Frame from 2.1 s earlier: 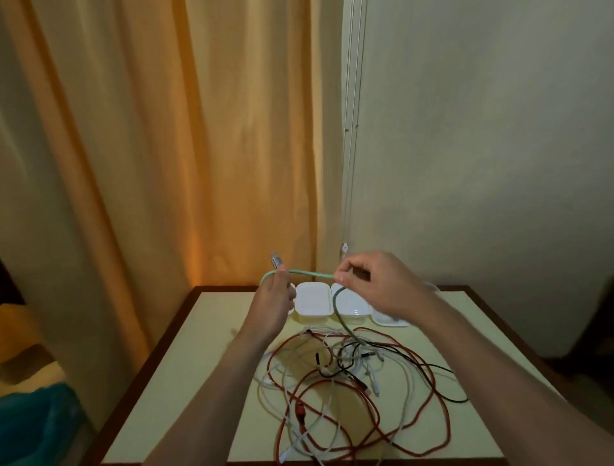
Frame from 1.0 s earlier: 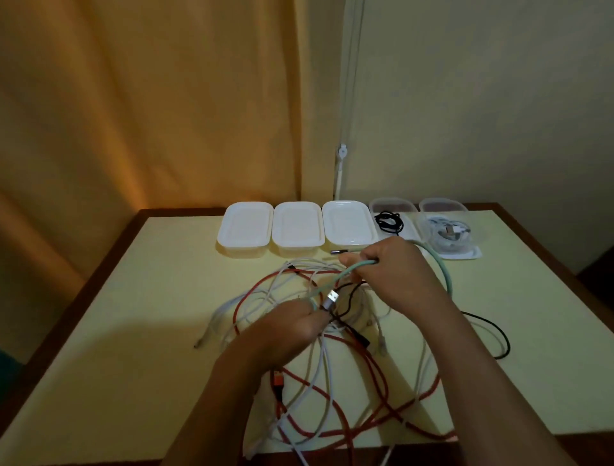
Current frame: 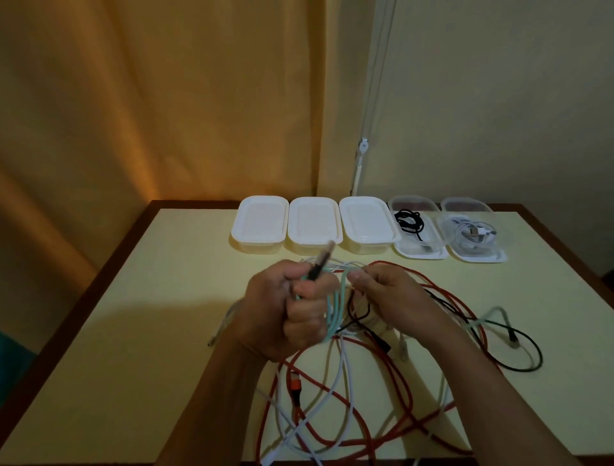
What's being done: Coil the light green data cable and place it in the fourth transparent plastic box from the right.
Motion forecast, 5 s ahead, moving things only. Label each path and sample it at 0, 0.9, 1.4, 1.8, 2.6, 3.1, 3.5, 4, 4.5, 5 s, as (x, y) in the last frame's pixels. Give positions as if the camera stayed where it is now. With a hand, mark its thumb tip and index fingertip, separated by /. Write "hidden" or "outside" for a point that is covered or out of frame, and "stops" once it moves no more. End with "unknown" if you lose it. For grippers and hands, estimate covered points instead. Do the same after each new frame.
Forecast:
light green data cable: (334, 307) (294, 269) (325, 299) (330, 301) (313, 299) (337, 291) (325, 311) (341, 301) (337, 298) (337, 305)
left hand: (332, 266)/(310, 283) (275, 243)/(291, 249) (318, 260)/(301, 275) (340, 284)/(327, 314) (320, 268)/(327, 297) (349, 290)/(343, 304) (351, 294)/(352, 329) (345, 288)/(349, 284) (332, 276)/(340, 270) (332, 291)/(336, 284)
right hand: (349, 267)/(363, 299) (329, 286)/(319, 289) (338, 282)/(363, 296) (349, 287)/(354, 286) (325, 286)/(320, 293) (339, 262)/(313, 270) (339, 267)/(321, 285) (339, 262)/(341, 283) (335, 261)/(352, 280) (334, 268)/(344, 282)

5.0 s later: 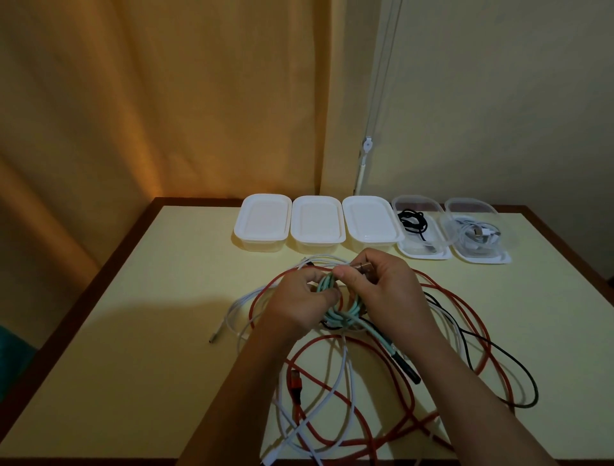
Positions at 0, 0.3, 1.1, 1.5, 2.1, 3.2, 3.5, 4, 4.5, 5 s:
light green data cable: (340, 303) (336, 304) (347, 278) (355, 283) (349, 278) (353, 285) (336, 283) (349, 277) (349, 275) (357, 275)
left hand: (335, 289)/(339, 282) (321, 276)/(322, 275) (323, 258)/(323, 243) (333, 266)/(329, 268) (334, 275)/(324, 279) (350, 287)/(343, 273) (333, 276)/(329, 275) (344, 271)/(351, 274) (340, 273)/(348, 276) (341, 293)/(358, 285)
right hand: (336, 265)/(347, 279) (326, 266)/(342, 279) (357, 257)/(351, 257) (360, 261)/(354, 257) (359, 264)/(355, 263) (353, 259)/(348, 265) (337, 266)/(338, 274) (360, 253)/(350, 267) (362, 254)/(358, 269) (370, 255)/(365, 260)

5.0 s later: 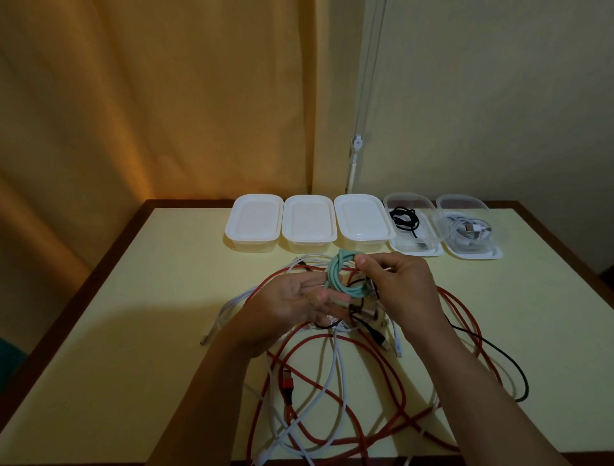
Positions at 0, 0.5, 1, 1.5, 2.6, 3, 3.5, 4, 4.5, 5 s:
light green data cable: (346, 274) (337, 268) (339, 268) (348, 280) (330, 291) (326, 284) (330, 284) (342, 270) (338, 272) (351, 271)
left hand: (330, 292)/(348, 283) (331, 272)/(336, 271) (339, 281)/(343, 265) (345, 282)/(354, 274) (330, 281)/(333, 278) (322, 275)/(328, 268) (331, 277)/(335, 268) (343, 285)/(328, 255) (342, 289)/(330, 255) (356, 288)/(337, 251)
right hand: (359, 253)/(354, 259) (358, 256)/(342, 266) (337, 266)/(346, 272) (341, 287)/(352, 286) (335, 278)/(331, 278) (334, 268)/(326, 266) (345, 261)/(343, 264) (361, 261)/(356, 264) (359, 265)/(353, 264) (364, 266)/(360, 260)

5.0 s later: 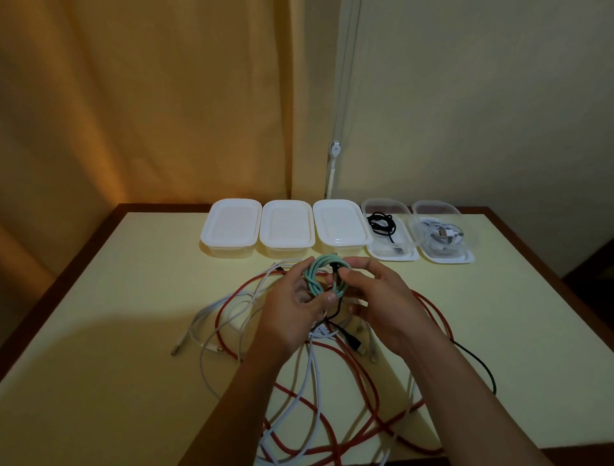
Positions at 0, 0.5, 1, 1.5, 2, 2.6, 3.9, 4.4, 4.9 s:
light green data cable: (327, 277) (403, 219) (386, 228) (391, 230) stops
white plastic lid: (342, 223) (342, 223) (342, 223) (342, 223) (345, 213) (344, 213) (331, 186) (355, 217) (328, 231)
transparent plastic box: (342, 248) (342, 248) (342, 248) (342, 248) (350, 226) (351, 226) (343, 220) (407, 171) (356, 206)
left hand: (332, 294)/(314, 256) (322, 282)/(330, 271) (330, 290)/(336, 278) (334, 273)/(340, 268) (377, 234)/(360, 232) (366, 228)/(361, 231) (329, 192)/(329, 188) (358, 236)/(358, 228) (355, 254)/(353, 252)
right hand: (340, 272)/(335, 266) (413, 209)/(410, 210) (399, 226)/(407, 233) (379, 258)/(371, 246) (366, 263)/(357, 254) (372, 252)/(364, 251) (356, 243)/(357, 240) (413, 207)/(420, 203) (377, 227)/(377, 218)

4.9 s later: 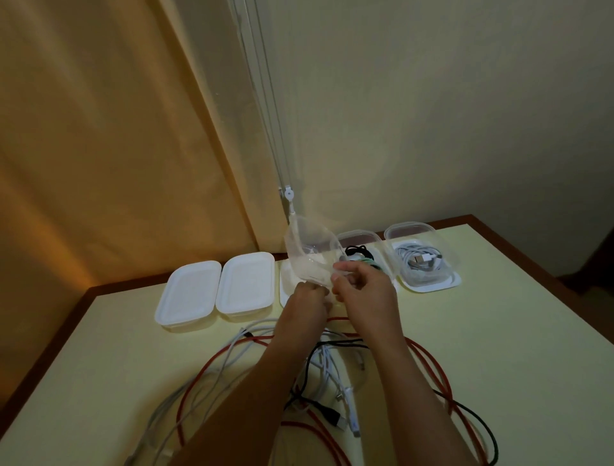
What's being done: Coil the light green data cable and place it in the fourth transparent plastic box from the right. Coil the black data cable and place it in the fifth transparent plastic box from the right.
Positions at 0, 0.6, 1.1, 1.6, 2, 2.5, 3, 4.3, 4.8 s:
black data cable: (350, 343) (350, 343) (350, 343) (350, 343) (333, 351) (297, 345) (325, 343) (243, 364) (231, 376)
transparent plastic box: (315, 252) (306, 273) stops
left hand: (330, 300)/(330, 296) (288, 293)/(288, 278) (290, 293)/(291, 283) (277, 313)/(284, 298) (274, 369)/(279, 356) (291, 360)/(282, 337) (248, 348)/(246, 331) (209, 302)/(217, 315) (221, 313)/(241, 316)
right hand: (336, 273)/(335, 264) (322, 292)/(317, 285) (327, 290)/(323, 280) (339, 295)/(332, 289) (337, 347)/(326, 334) (322, 316)/(314, 316) (363, 323)/(351, 321) (292, 337)/(280, 338) (263, 367)/(268, 373)

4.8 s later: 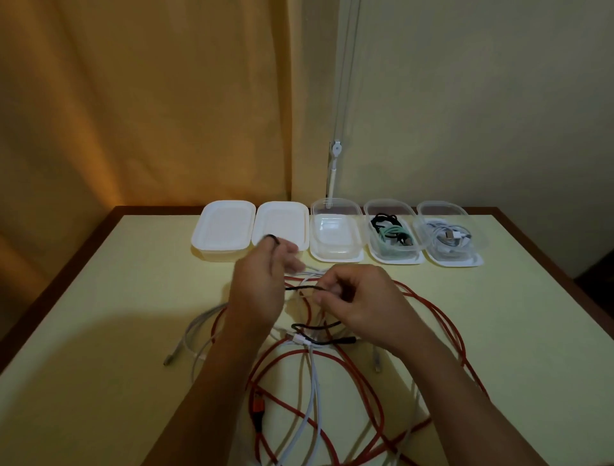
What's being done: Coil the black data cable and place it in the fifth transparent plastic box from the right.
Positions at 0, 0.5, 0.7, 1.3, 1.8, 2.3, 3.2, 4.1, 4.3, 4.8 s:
black data cable: (307, 287) (331, 250) (309, 236) (327, 265) (304, 243) (255, 231) (297, 252) (274, 239) (303, 256) (313, 261)
left hand: (276, 241)/(292, 249) (305, 240)/(292, 274) (255, 213)/(265, 229) (299, 260)/(309, 284) (271, 213)/(260, 250) (261, 228)/(277, 239) (278, 228)/(260, 259) (286, 242)/(300, 247) (315, 263)/(320, 278) (310, 257)/(304, 282)
right hand: (312, 295)/(319, 300) (346, 263)/(342, 262) (335, 280)/(328, 280) (344, 259)/(334, 254) (314, 280)/(314, 283) (309, 295)/(309, 295) (311, 280)/(311, 289) (286, 293)/(313, 316) (320, 247)/(308, 277) (335, 232)/(308, 242)

